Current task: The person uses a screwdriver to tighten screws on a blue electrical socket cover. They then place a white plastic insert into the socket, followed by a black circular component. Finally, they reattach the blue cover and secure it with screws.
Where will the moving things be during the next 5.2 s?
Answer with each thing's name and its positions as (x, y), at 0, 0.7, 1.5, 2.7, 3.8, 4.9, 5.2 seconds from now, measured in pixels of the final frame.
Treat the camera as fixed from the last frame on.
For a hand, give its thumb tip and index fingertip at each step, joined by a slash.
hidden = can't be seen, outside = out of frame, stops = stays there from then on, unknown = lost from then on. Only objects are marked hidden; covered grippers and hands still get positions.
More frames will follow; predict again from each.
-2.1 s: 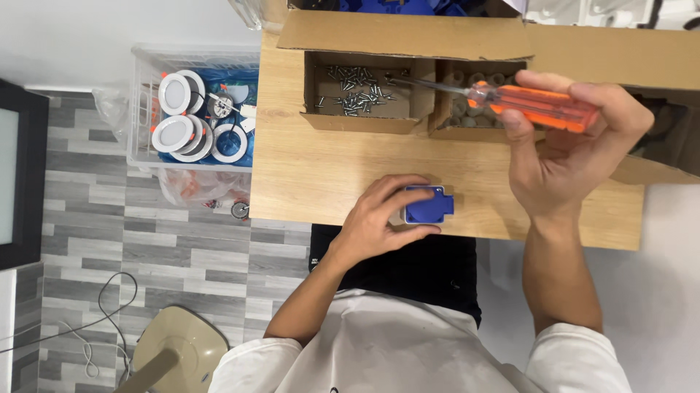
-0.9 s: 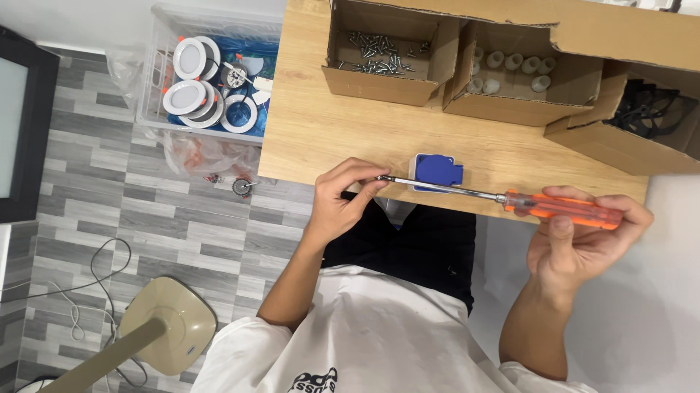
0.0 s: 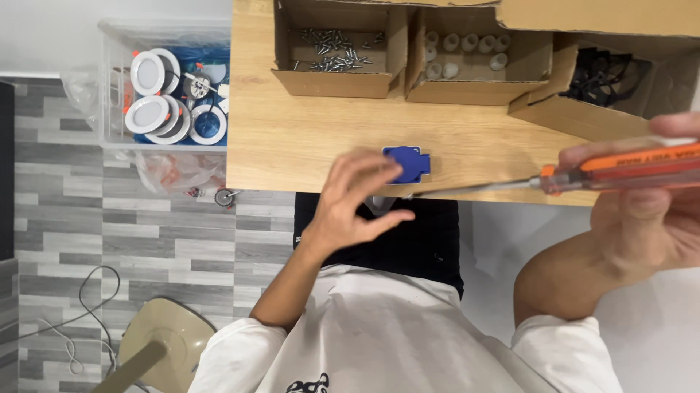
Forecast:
orange-handled screwdriver: (569, 178) (514, 149) (495, 172) (496, 177) (490, 177) (484, 175) (483, 188)
small metal screw: (407, 196) (425, 175) (428, 178) (433, 174) (436, 174) (445, 171) hidden
left hand: (414, 216)/(398, 169) (410, 185)/(407, 141) (410, 186)/(409, 141) (415, 185)/(417, 148) stops
right hand: (658, 195)/(634, 147) (527, 160)/(607, 96) (509, 194)/(537, 138) (435, 176)/(501, 149) (415, 206)/(503, 150) (479, 202)/(476, 140) (491, 204)/(462, 176)

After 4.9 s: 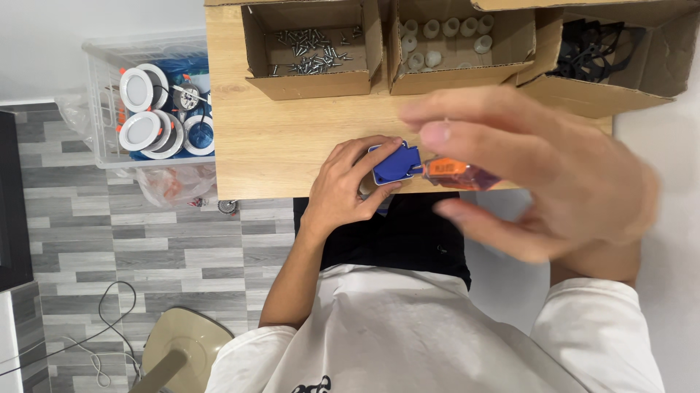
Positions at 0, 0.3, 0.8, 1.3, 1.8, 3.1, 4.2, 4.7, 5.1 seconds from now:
orange-handled screwdriver: (451, 172) (454, 184) (445, 185) (465, 153) hidden (460, 190) (452, 171) (482, 180) (470, 52)
left hand: (399, 181)/(398, 142) (400, 182)/(397, 143) (399, 181)/(399, 143) (398, 178)/(396, 166) (395, 178)/(392, 172) (402, 176)/(396, 171) stops
right hand: (451, 199)/(435, 138) (465, 199)/(431, 174) (383, 212)/(432, 156) (446, 192)/(431, 176) (458, 179)/(429, 153) (424, 187)/(424, 160) (423, 201)/(442, 142) (457, 217)/(493, 136) (484, 47)/(485, 32)

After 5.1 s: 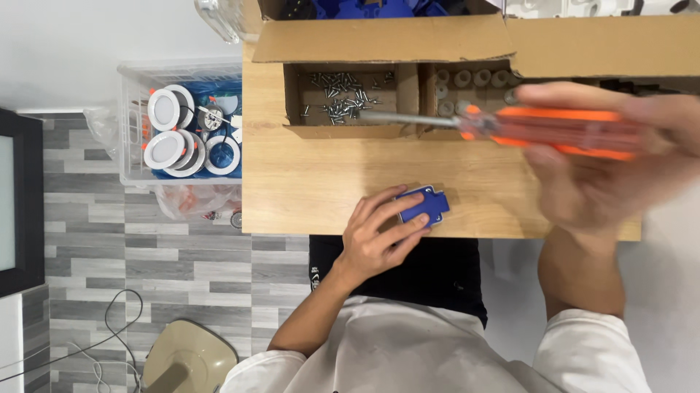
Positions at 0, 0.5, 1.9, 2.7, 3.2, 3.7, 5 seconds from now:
orange-handled screwdriver: (514, 126) (454, 91) (539, 157) (501, 249) (511, 259) (518, 272) (561, 251)
blue-covered electrical socket: (422, 206) (421, 206) (417, 212) (417, 212) (417, 212) (417, 212) (410, 219)
small metal screw: hidden hidden (393, 112) (364, 241) (372, 254) (381, 276) (421, 260)
left hand: (428, 227)/(425, 219) (427, 223)/(425, 215) (387, 228)/(383, 206) (370, 251)/(366, 231) (373, 263)/(364, 258) (380, 281)/(380, 280) (423, 249)/(430, 209)
right hand: (530, 124)/(530, 108) (463, 106)/(504, 83) (568, 177)/(633, 177) (547, 264)/(577, 250) (553, 276)/(586, 262) (554, 282)/(601, 268) (602, 265)/(604, 209)

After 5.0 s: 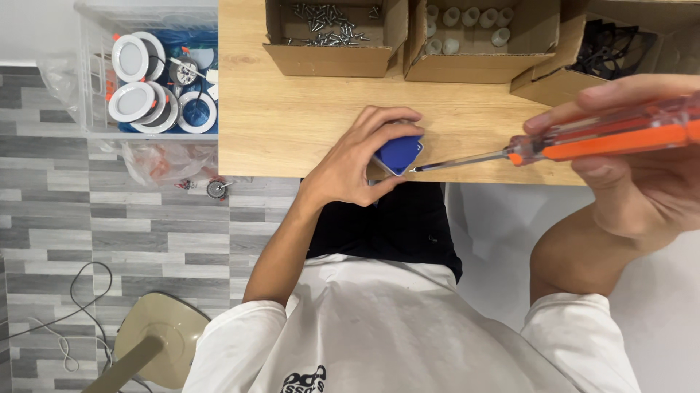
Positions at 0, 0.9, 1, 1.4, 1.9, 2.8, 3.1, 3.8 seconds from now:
orange-handled screwdriver: (552, 145) (519, 163) (516, 169) (520, 174) (516, 176) (513, 184) (510, 178) (504, 181)
left hand: (412, 177)/(421, 133) (394, 184)/(420, 134) stops
right hand: (593, 147)/(596, 99) (486, 188)/(587, 116) (477, 199)/(578, 129) (556, 185)/(588, 137) (493, 191)/(552, 137) (525, 211)/(538, 141) (463, 171)/(526, 149) (488, 207)/(542, 148)

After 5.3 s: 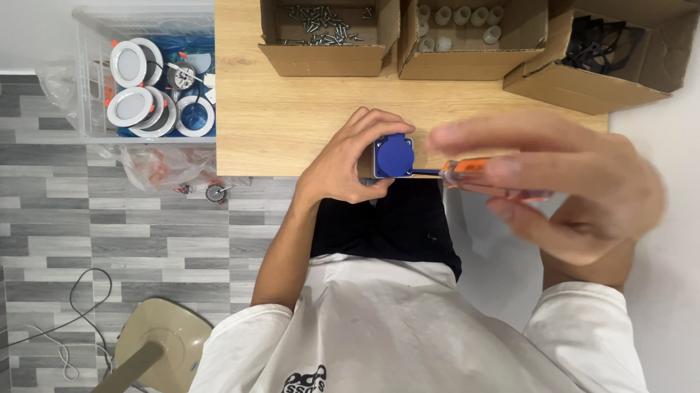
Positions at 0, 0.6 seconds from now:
orange-handled screwdriver: (476, 175) (482, 153)
right hand: (507, 192)/(497, 172) (441, 172)/(496, 110)

